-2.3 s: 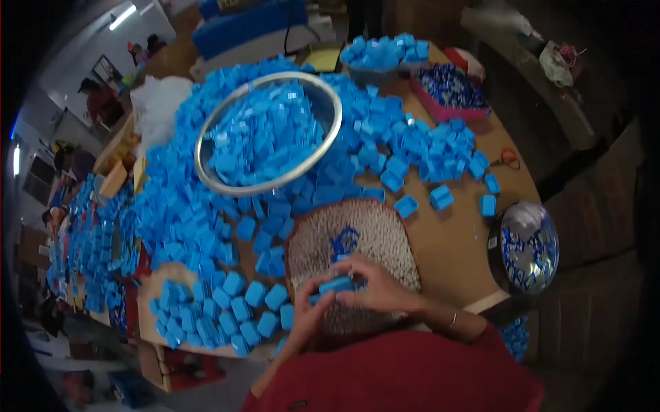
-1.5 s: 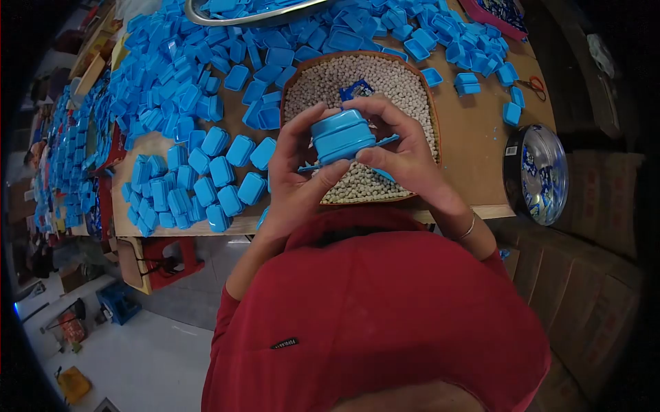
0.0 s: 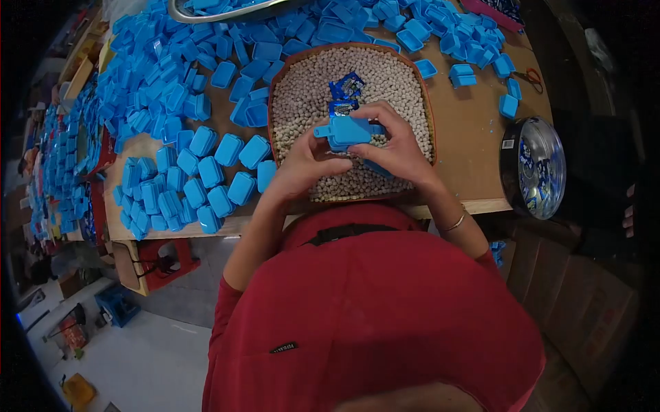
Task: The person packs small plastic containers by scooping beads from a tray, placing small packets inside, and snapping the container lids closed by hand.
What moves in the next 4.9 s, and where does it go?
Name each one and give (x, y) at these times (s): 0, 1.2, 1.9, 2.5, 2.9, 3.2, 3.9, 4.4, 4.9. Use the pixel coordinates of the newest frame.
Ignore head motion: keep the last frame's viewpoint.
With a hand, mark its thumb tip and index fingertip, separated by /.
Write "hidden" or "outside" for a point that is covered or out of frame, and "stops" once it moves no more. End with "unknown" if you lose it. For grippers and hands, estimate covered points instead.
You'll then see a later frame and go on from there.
blue plastic container: (345, 139) (343, 146) (349, 143) (345, 137) (343, 135) (337, 136) (333, 137) (342, 152) (416, 127)
blue tabbed container lid: (349, 130) (354, 146) (361, 152) (353, 158) (346, 152) (345, 141) (374, 117) (379, 116) (379, 116)
left hand: (348, 164)/(343, 125) (348, 166)/(345, 127) (341, 173)/(348, 126) (356, 167)/(339, 132) (351, 170)/(337, 132) (347, 155)/(336, 124) (321, 131)/(328, 119) (329, 125)/(348, 122) (337, 132)/(344, 121)
right hand: (356, 151)/(354, 118) (362, 159)/(352, 121) (371, 165)/(365, 126) (366, 178)/(362, 119) (353, 171)/(348, 113) (354, 162)/(348, 123) (373, 140)/(376, 102) (352, 159)/(340, 137) (413, 142)/(428, 110)

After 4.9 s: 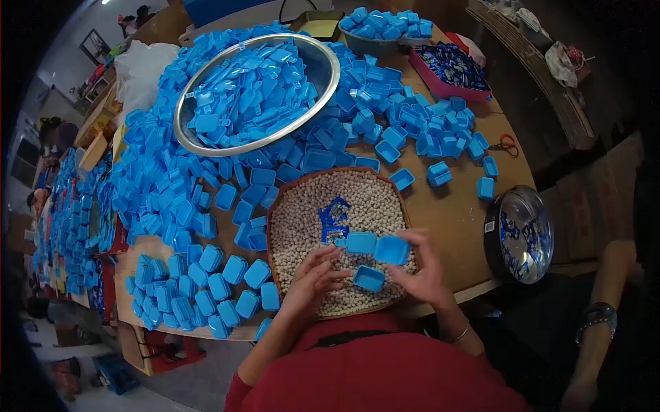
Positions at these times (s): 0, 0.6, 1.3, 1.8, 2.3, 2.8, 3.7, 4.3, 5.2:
blue plastic container: (392, 249) (439, 241) stops
blue tabbed container lid: (360, 243) (368, 246) (346, 256) (336, 258) (368, 226) (381, 226) (381, 226) (374, 224) (347, 290)
blue plastic container: (402, 179) (402, 179) (407, 196) (293, 270) (315, 278) (302, 274) (317, 278) (320, 279) (332, 285)
left hand: (325, 261)/(332, 248) (351, 261)/(361, 236) (346, 272)/(341, 242) (285, 268)/(290, 256) (312, 273)/(316, 264) (296, 273)/(301, 261) (317, 279)/(317, 265) (310, 270)/(318, 264) (343, 307)/(337, 269)
right hand: (390, 264)/(399, 235) (430, 238)/(434, 225) (412, 211)/(411, 209) (350, 268)/(345, 256) (373, 245)/(371, 236) (339, 279)/(331, 266) (347, 260)/(347, 256) (379, 244)/(374, 228) (359, 302)/(345, 288)

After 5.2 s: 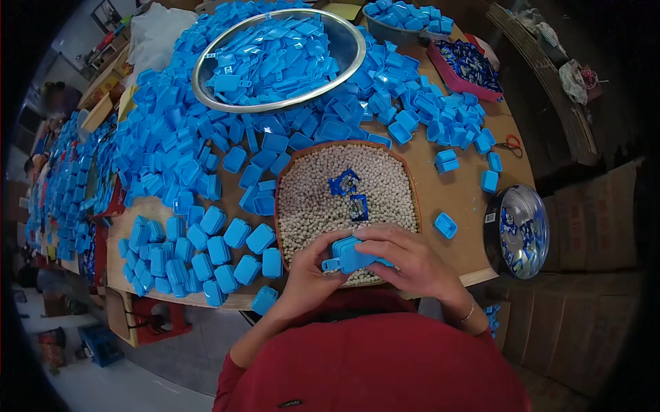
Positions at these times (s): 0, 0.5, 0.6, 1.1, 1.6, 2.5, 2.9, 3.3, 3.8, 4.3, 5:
blue tabbed container lid: (356, 257) (347, 258) (347, 260) (344, 253) (334, 261) (330, 292) (342, 288) (336, 227) (325, 228) (319, 239) (326, 264)
blue plastic container: (344, 248) (343, 243) (343, 244) (345, 238) (337, 251) (340, 279) (354, 274) (327, 222) (325, 218) (321, 231) (327, 252)
left hand: (352, 273)/(349, 233) (350, 270)/(342, 238) (349, 270)/(342, 240) (347, 271)/(333, 224) (353, 260)/(348, 237) (358, 283)/(345, 265) (365, 277)/(365, 252) (332, 212)/(324, 188) (326, 230)/(316, 206) (336, 246)/(320, 223) (358, 262)/(326, 252)
right hand: (371, 267)/(361, 248) (359, 271)/(353, 227) (355, 269)/(351, 227) (352, 263)/(352, 225) (343, 272)/(358, 246) (361, 286)/(366, 278) (372, 280)/(376, 269) (336, 255)/(347, 213) (335, 248)/(337, 207) (339, 254)/(343, 229) (353, 254)/(364, 248)

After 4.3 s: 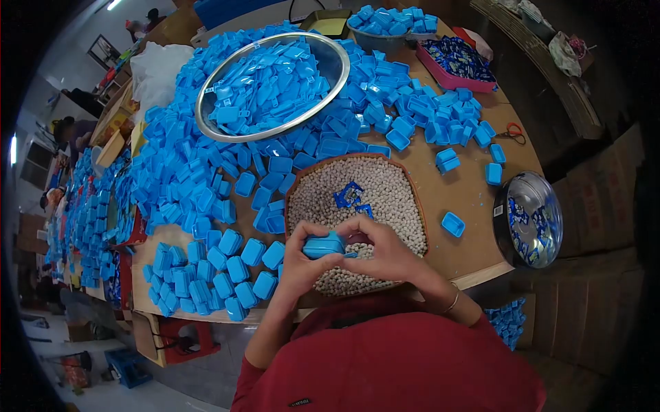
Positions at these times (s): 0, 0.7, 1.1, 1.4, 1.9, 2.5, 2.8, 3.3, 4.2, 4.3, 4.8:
blue tabbed container lid: (325, 250) (331, 272) (334, 281) (338, 262) (174, 238) hidden hidden hidden hidden hidden hidden
blue plastic container: (323, 242) (327, 260) (330, 269) (335, 256) (172, 236) hidden hidden hidden hidden hidden hidden
blue plastic container: (377, 266) (377, 266) (377, 266) (377, 266) (377, 266) (374, 255) (376, 254) (362, 248) (381, 235) (384, 235) (355, 257)
left hand: (339, 255)/(322, 235) (359, 267)/(324, 261) (365, 271)/(330, 267) (357, 267)/(336, 250) (179, 229)/(172, 232) (177, 225)/(173, 219) (283, 253)/(278, 238) (325, 259)/(320, 238) (332, 258)/(333, 247) (333, 258)/(334, 247) (333, 247)/(342, 240)
right hand: (341, 261)/(342, 239) (352, 260)/(361, 253) (354, 266)/(361, 259) (357, 259)/(356, 238) (381, 242)/(383, 234) (377, 268)/(369, 249) (380, 263)/(375, 248) (364, 264)/(355, 240) (385, 245)/(376, 225) (382, 251)/(379, 225) (355, 269)/(347, 246)

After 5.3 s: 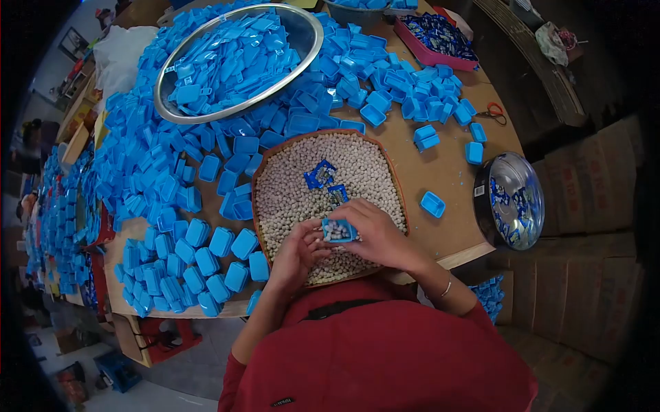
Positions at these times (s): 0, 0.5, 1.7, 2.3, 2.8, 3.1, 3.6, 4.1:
blue plastic container: (339, 230) (322, 240) (329, 242) (326, 248) (321, 243) (313, 237) stops
blue plastic container: (477, 132) (477, 132) (337, 232) (327, 243) (322, 239) (313, 234) stops
left hand: (298, 221)/(322, 222) (314, 240)/(316, 224) (337, 256)/(331, 228) (334, 260)/(333, 231) (316, 248)/(319, 226) (309, 241)/(309, 222) (310, 237)/(310, 220) (311, 234)/(311, 219)
right hand: (343, 241)/(334, 218) (338, 241)/(333, 213) (350, 246)/(347, 241) (348, 261)/(338, 257) (346, 217)/(343, 200) (342, 194)/(342, 190) (324, 176)/(324, 164) (322, 183)/(323, 174)

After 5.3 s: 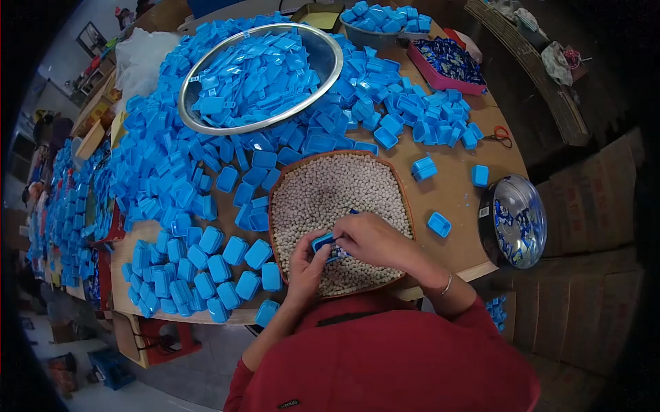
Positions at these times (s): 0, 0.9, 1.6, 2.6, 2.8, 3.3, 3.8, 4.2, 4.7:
blue tabbed container lid: hidden hidden (275, 98) (298, 100) (339, 187) (338, 199) (331, 252) stops
left hand: (327, 247)/(324, 233) (332, 254)/(328, 244) (330, 254)/(328, 243) (334, 257)/(326, 236) (338, 263)/(327, 234) (342, 264)/(329, 234) (342, 264)/(333, 239) (343, 265)/(334, 238) (331, 263)/(327, 239)
right hand: (342, 243)/(341, 237) (274, 109)/(278, 100) (287, 85)/(281, 82) (312, 99)/(309, 89) (348, 188)/(346, 182) (349, 213)/(346, 198) (349, 260)/(343, 250) (350, 262)/(343, 253) (345, 251)/(337, 233)

